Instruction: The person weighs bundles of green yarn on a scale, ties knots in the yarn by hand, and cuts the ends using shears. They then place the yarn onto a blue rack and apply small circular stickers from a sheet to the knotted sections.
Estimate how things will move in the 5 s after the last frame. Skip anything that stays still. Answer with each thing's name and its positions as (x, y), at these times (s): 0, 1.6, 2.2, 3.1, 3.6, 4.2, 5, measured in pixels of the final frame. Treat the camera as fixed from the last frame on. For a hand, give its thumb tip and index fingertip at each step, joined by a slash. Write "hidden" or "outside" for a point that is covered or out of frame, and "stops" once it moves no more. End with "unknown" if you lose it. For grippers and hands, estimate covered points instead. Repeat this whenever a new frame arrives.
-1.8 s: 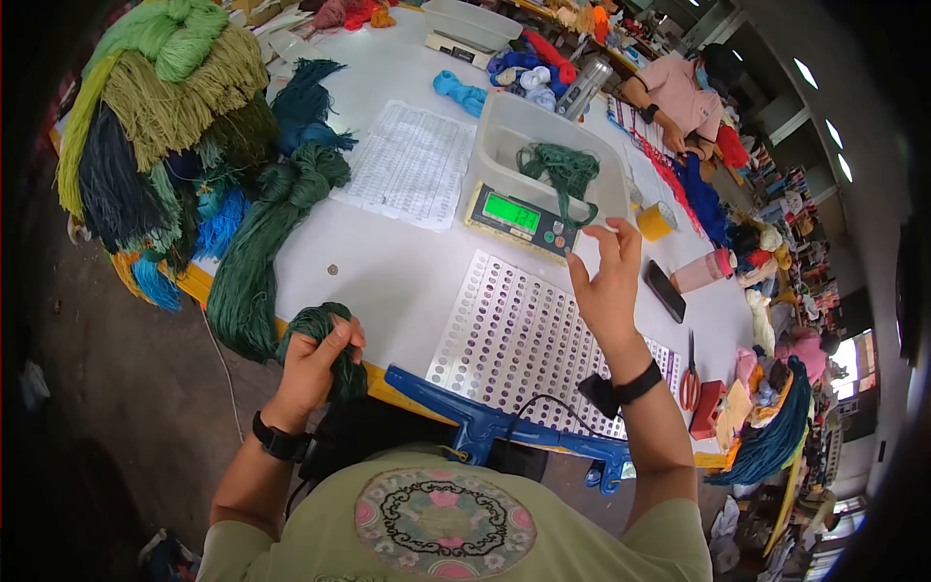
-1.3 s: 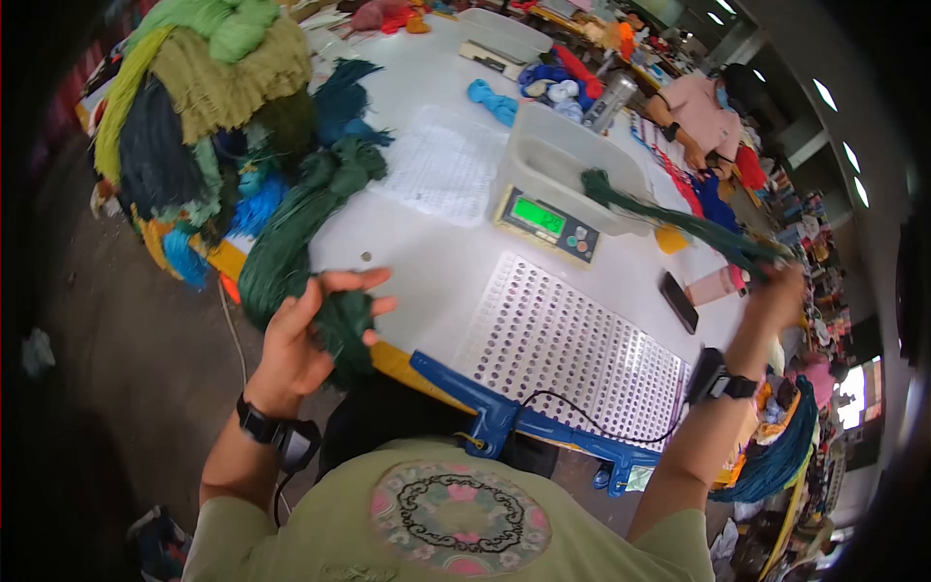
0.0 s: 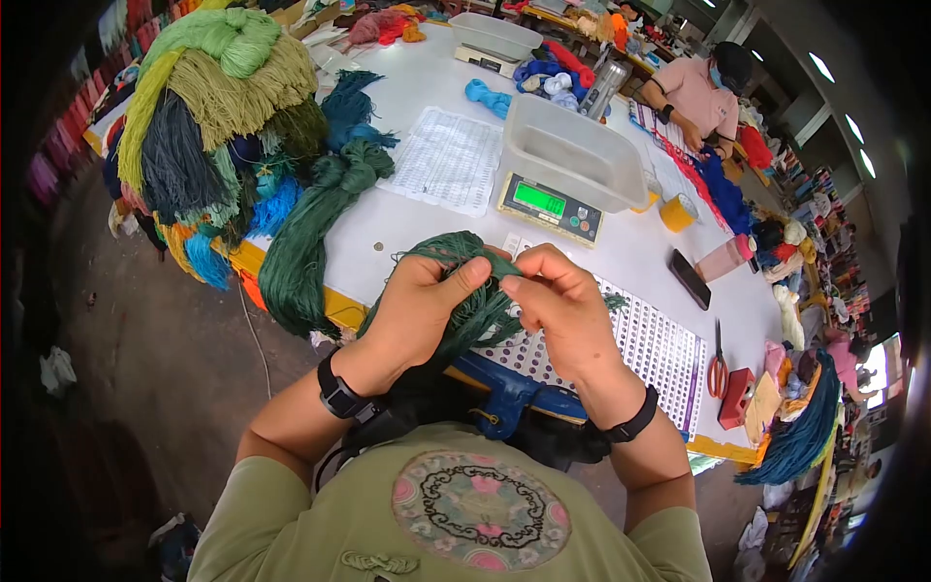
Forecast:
loose dark green yarn bundle: (454, 276) (199, 320) (363, 279) (419, 269) (404, 275) (328, 351) (305, 346)
small bunch of green yarn strands: (509, 276) (655, 315) (591, 141) (576, 156) stops
left hand: (492, 270)/(506, 262) (170, 281)/(185, 270) (397, 282)/(401, 295) (432, 249)/(463, 253) (418, 242)/(458, 246) (300, 338)/(303, 370) (288, 321)/(293, 348)
right hand: (505, 286)/(511, 281) (779, 229)/(765, 228) (636, 87)/(634, 90) (456, 286)/(458, 283) (447, 280)/(447, 280) (639, 60)/(627, 77) (604, 213)/(604, 196)

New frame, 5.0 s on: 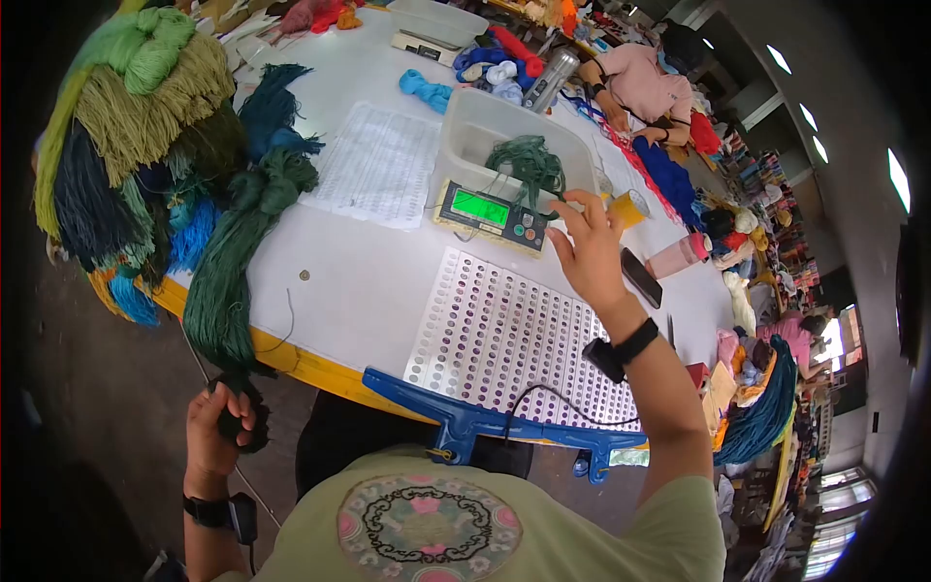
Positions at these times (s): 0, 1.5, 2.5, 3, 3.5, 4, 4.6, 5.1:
loose dark green yarn bundle: (240, 407) (359, 386) (261, 428) (208, 449) (201, 286) hidden hidden hidden
small bunch of green yarn strands: (527, 163) (453, 380) (550, 168) (563, 157) (546, 173) stops
large dark green yarn hank: (236, 244) (236, 244) (236, 244) (236, 244) (244, 243) (174, 217) (283, 303) (417, 321)
left hand: (217, 383)/(228, 411) (260, 323)/(349, 340) (192, 408)/(208, 441) (132, 410)/(148, 429) (215, 206)/(214, 202) (122, 179)/(122, 187) (191, 321)/(195, 279) (403, 341)/(407, 328)
right hand: (557, 231)/(557, 213) (438, 383)/(418, 409) unknown

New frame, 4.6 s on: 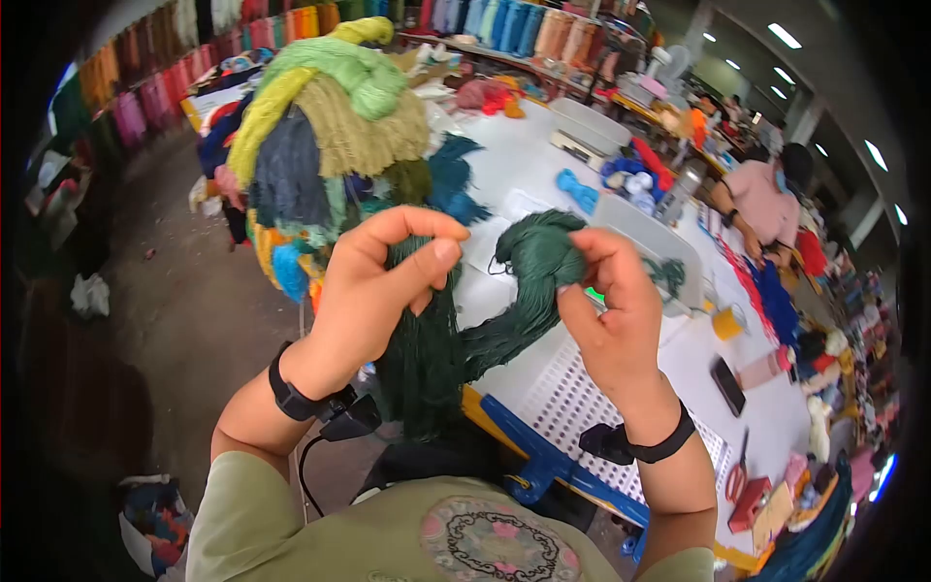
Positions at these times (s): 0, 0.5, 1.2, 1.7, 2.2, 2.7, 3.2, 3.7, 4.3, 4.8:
large dark green yarn hank: (451, 313) (541, 365) (521, 321) (505, 286) (478, 300) (437, 243) (230, 290) (360, 328) (480, 324) (500, 330)
knotted dark green yarn hank: (426, 292) (426, 292) (426, 292) hidden hidden hidden (423, 304) (448, 285) stops
left hand: (469, 258)/(469, 244) (549, 343)/(553, 336) (507, 277)/(519, 270) (532, 245)/(537, 244) (522, 206)/(533, 208) (364, 107)/(425, 109) (122, 164)/(128, 135) (363, 256)/(403, 261) (515, 311)/(534, 297) (528, 333)/(551, 315)
right hand: (561, 285)/(573, 239) (603, 378)/(607, 359) (591, 332)/(593, 308) (637, 289)/(635, 247) (634, 251)/(602, 251) (539, 268)/(487, 275) (428, 288)/(432, 257) (435, 267)/(438, 263) (534, 333)/(538, 334) (581, 339)/(572, 350)

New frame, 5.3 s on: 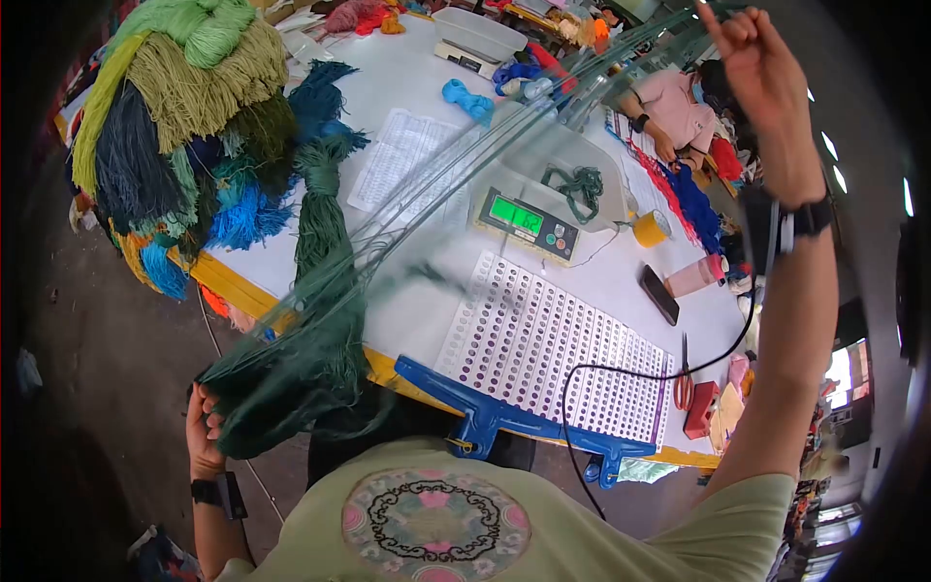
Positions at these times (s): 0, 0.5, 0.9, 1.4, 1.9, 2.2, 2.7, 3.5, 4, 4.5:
large dark green yarn hank: (276, 386) (215, 432) (202, 380) (338, 336) (362, 321) (358, 316) (346, 310) (234, 405) (197, 386) (274, 395)
left hand: (195, 386)/(201, 396) (161, 396)/(169, 399) (142, 360)/(155, 357) (359, 322)/(387, 286) (401, 307)/(421, 293) (395, 302)/(410, 297) (393, 300)/(397, 292) (147, 382)/(157, 387) (146, 377)/(163, 355) (238, 390)/(268, 372)
right hand: (759, 11)/(756, 19) (707, 37)/(696, 37) (591, 230)/(596, 213) (389, 343)/(387, 323) (427, 322)/(425, 320) (430, 310)/(423, 311) (439, 287)/(425, 298) (730, 57)/(718, 55) (584, 234)/(594, 215) (578, 228)/(592, 207)

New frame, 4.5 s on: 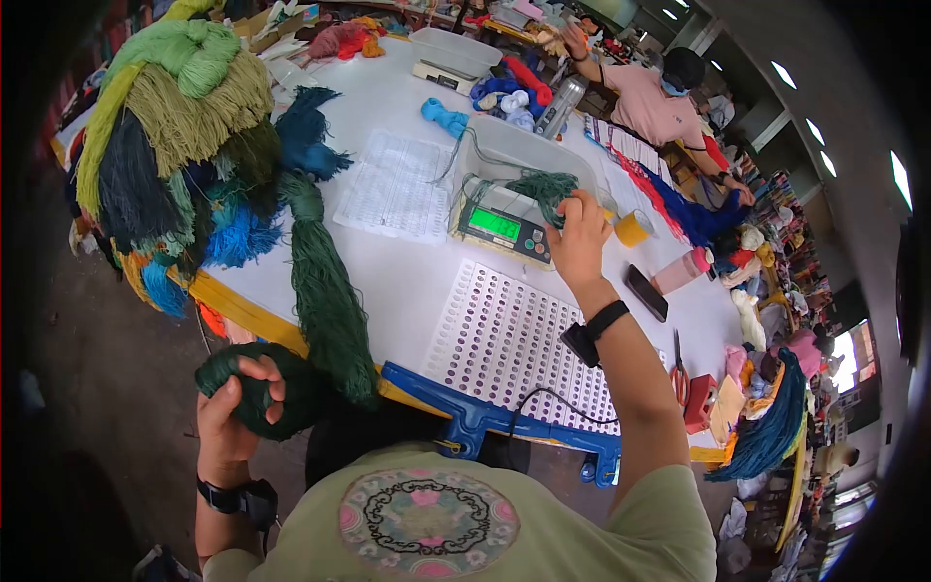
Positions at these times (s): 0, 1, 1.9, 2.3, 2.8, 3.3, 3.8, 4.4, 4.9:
small bunch of green yarn strands: (547, 189) (381, 299) (403, 264) (412, 257) (393, 262) (504, 312) (552, 355) (610, 124) (534, 187)
large dark green yarn hank: (262, 387) (344, 312) (334, 300) (336, 297) (348, 330) (188, 349) (138, 374) (281, 312) (282, 307)
left hand: (230, 381)/(257, 368) (316, 250)/(421, 242) (409, 293)/(403, 263) (410, 298)/(403, 279) (372, 284)/(383, 256) (53, 296)/(56, 278) (53, 317)/(60, 302) (313, 285)/(329, 300) (310, 285)/(324, 300)
right hand: (552, 230)/(563, 208) (408, 310)/(406, 285) (428, 280)/(422, 287) (432, 272)/(428, 280) (423, 288)/(421, 301) (620, 291)/(621, 305) (675, 307)/(672, 319) (776, 10)/outside (562, 224)/(570, 220)

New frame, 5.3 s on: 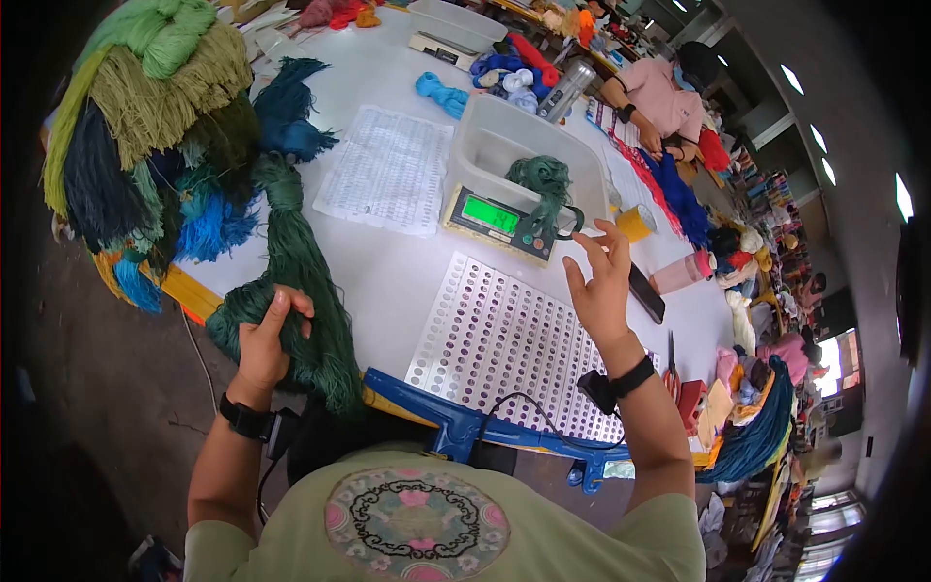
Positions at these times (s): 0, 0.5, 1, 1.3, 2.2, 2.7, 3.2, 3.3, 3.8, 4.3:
small bunch of green yarn strands: (543, 182) (544, 184) (670, 305) (489, 330) (477, 327) (489, 329) (503, 342) (510, 360) (459, 384) (443, 315)
large dark green yarn hank: (255, 317) (255, 320) (315, 407) (380, 363) (379, 347) (384, 347) (389, 348) (403, 354) (397, 348) (385, 345)
left hand: (282, 292)/(298, 305) (277, 292)/(294, 304) (352, 419)/(390, 424) (440, 348)/(467, 319) (447, 319)/(462, 315) (460, 327)/(475, 325) (381, 284)/(407, 317) (387, 291)/(414, 328) (344, 281)/(457, 287) (389, 292)/(439, 303)
right hand: (570, 263)/(578, 237) (578, 232)/(586, 226) (698, 260)/(668, 245) (494, 328)/(469, 332) (481, 327)/(466, 328) (483, 320)/(478, 326) (571, 259)/(552, 268) (545, 274)/(520, 287) (464, 327)/(468, 307) (464, 317)/(451, 320)

